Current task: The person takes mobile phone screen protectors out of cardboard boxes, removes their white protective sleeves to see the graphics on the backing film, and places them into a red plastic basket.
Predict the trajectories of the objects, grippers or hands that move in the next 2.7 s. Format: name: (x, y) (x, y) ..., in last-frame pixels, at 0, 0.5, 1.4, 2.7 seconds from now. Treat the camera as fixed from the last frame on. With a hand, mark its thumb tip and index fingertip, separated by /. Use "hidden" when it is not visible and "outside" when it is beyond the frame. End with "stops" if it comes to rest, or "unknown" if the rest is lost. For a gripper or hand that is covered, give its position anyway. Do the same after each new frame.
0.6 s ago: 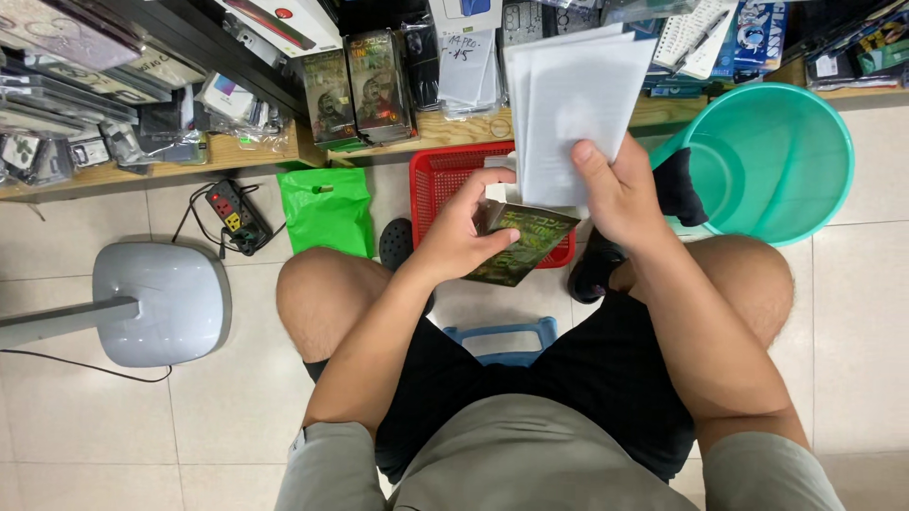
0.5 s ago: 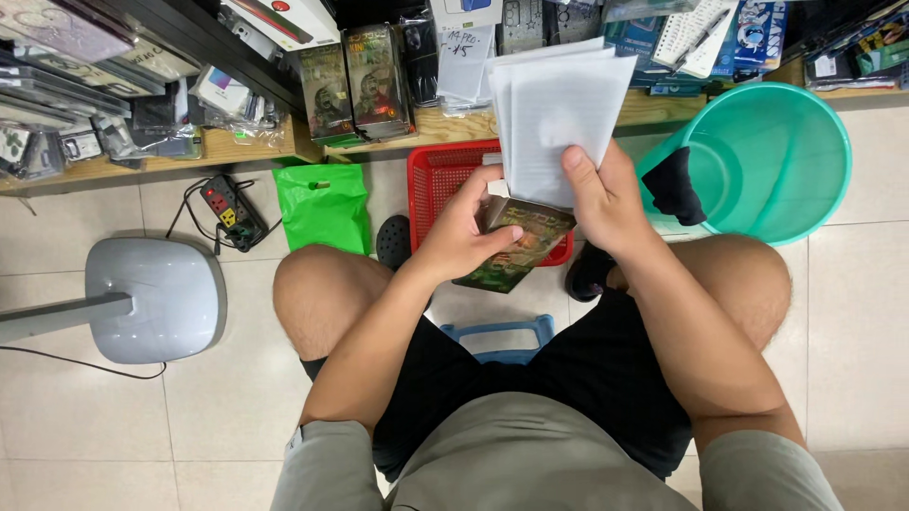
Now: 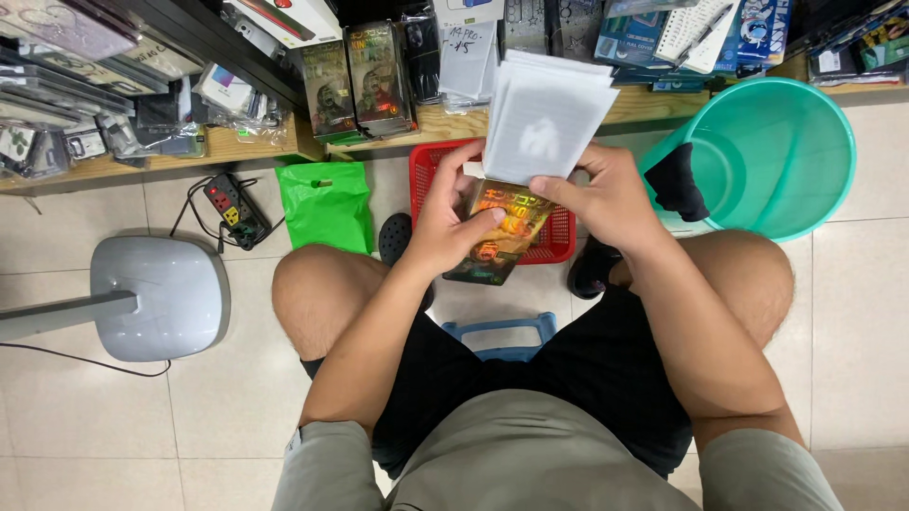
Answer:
green and gold screen protector box: (497, 231) (505, 205) (510, 233) (511, 244)
left hand: (503, 213)/(480, 143) (494, 208)/(450, 146) (510, 217)/(497, 175) (488, 183)/(489, 173)
right hand: (536, 188)/(536, 167) (553, 182)/(575, 144) (555, 184)/(553, 161) (550, 174)/(532, 173)

